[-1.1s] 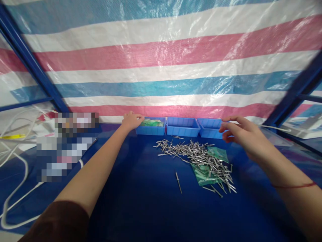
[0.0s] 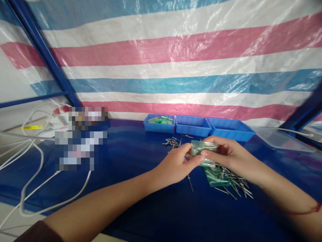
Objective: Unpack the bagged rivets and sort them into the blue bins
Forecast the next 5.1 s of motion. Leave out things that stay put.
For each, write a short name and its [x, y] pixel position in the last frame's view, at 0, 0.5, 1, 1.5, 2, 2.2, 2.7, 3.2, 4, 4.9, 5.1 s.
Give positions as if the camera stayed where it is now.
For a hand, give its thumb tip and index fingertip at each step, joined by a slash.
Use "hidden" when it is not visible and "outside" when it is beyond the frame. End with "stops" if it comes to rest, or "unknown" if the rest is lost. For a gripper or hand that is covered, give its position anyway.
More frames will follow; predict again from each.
small green plastic bag: [203, 151] [206, 148] [193, 145] [176, 123] hidden hidden hidden hidden hidden hidden hidden
small green plastic bag: [217, 176] [217, 176] [217, 176] [217, 176] [217, 176] [217, 176] [212, 170] [208, 167] [199, 157] [180, 127] [164, 115]
left hand: [204, 158]/[201, 155] [194, 141]/[195, 143] [192, 141]/[190, 148] [172, 122]/[167, 114] [156, 117]/[157, 118] [163, 119]/[163, 117] [201, 184]/[200, 153] [198, 175]/[196, 152] [199, 159]/[198, 155] [178, 126]/[178, 129] [162, 115]/[160, 109]
right hand: [203, 152]/[203, 152] [205, 151]/[201, 148] [199, 153]/[193, 145] [202, 145]/[200, 139] [206, 140]/[206, 134] [213, 144]/[209, 145] [214, 180]/[206, 167] [207, 167]/[208, 172] [205, 150]/[206, 151] [212, 147]/[202, 141] [215, 140]/[208, 135]

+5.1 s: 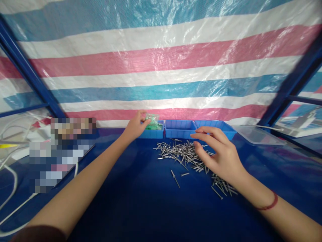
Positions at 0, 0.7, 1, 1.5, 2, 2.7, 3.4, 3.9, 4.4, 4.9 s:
pile of silver rivets: [189, 155] [189, 155] [189, 155] [189, 155] [188, 155] [180, 152] [181, 156] stops
thin silver rivet pin: hidden hidden hidden hidden hidden hidden [211, 223] [216, 224] [207, 199] [207, 199]
left hand: [150, 121]/[148, 116] [161, 134]/[161, 125] [161, 134]/[161, 124] [150, 136]/[147, 128] [176, 178]/[176, 145] [177, 157]/[182, 144] [200, 203]/[199, 183] [216, 223]/[209, 218] [175, 155]/[176, 155] [175, 155]/[176, 155]
right hand: [197, 144]/[190, 139] [187, 131]/[179, 130] [186, 130]/[182, 127] [201, 132]/[200, 126] [202, 186]/[196, 146] [185, 156]/[180, 148] [185, 144]/[185, 141] [189, 143]/[189, 139] [181, 156]/[178, 156] [178, 157]/[177, 159]

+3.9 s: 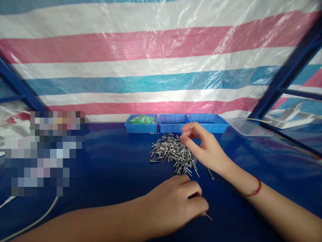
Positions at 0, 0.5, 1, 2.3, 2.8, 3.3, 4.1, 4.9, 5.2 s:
thin silver rivet pin: [208, 216] [200, 192] [200, 192] [200, 192] [199, 191] [176, 153] [177, 152] [183, 131] hidden
left hand: [209, 215]/[202, 210] [168, 150]/[169, 150] [168, 150]/[169, 150] [176, 174]/[183, 176] [196, 186]/[193, 187] [173, 157]/[175, 155] [173, 154]/[175, 154] [170, 148]/[171, 141] [168, 152]/[173, 150]
right hand: [183, 137]/[183, 133] [175, 150]/[171, 151] [171, 152]/[170, 154] [183, 132]/[186, 139] [186, 143]/[188, 154] [178, 154]/[177, 161] [178, 156]/[179, 156] [186, 134]/[183, 134] [182, 117]/[177, 114]

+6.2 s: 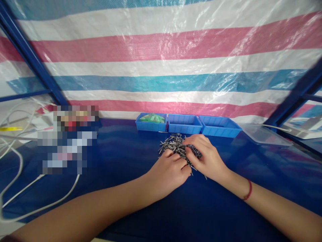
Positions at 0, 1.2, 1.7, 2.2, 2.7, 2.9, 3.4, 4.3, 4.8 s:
silver rivet: hidden [181, 148] [183, 150] [183, 147] [182, 148] [184, 151] [189, 114] hidden hidden
left hand: [190, 171]/[186, 171] [179, 149]/[180, 148] [181, 149]/[180, 147] [180, 148]/[182, 147] [179, 147]/[181, 149] [180, 149]/[183, 149] [174, 151]/[180, 148] [189, 165]/[184, 167] [184, 148]/[186, 150]
right hand: [188, 149]/[183, 147] [184, 153]/[180, 151] [184, 154]/[180, 155] [185, 150]/[181, 151] [186, 152]/[184, 149] [186, 154]/[184, 154] [187, 116]/[184, 115] [190, 145]/[187, 143] [187, 151]/[183, 152]

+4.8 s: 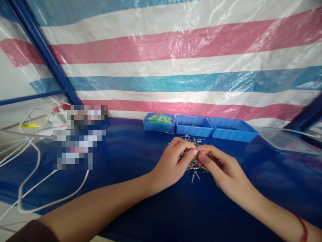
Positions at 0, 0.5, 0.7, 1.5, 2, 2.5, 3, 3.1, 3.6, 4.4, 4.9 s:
left hand: [195, 151]/[197, 153] [199, 156]/[198, 156] [199, 155]/[197, 157] [195, 153]/[197, 152] [194, 153]/[197, 143] [192, 164]/[195, 162] [191, 166]/[190, 166] [192, 166]/[190, 166] [186, 164]/[190, 164] [188, 164]/[187, 165] [184, 160]/[186, 161]
right hand: [199, 154]/[194, 156] [197, 155]/[197, 166] [197, 155]/[195, 168] [201, 156]/[203, 152] [206, 151]/[203, 151] [195, 118]/[192, 115] [198, 144]/[194, 139] [197, 145]/[194, 141] [199, 146]/[195, 143] stops

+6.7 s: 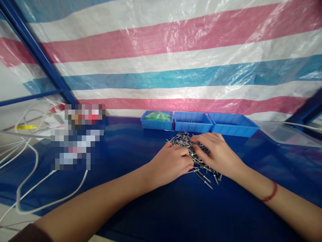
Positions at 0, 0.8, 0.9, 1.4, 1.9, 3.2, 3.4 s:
left hand: [193, 167]/[189, 166] [185, 148]/[188, 147] [186, 148]/[188, 144] [187, 146]/[190, 145] [185, 144]/[188, 147] [190, 160]/[190, 159] [190, 160]/[192, 148]
right hand: [196, 146]/[191, 143] [190, 151]/[184, 152] [190, 151]/[184, 153] [189, 148]/[186, 149] [192, 150]/[191, 146] [207, 144]/[202, 139] [210, 147]/[204, 146]

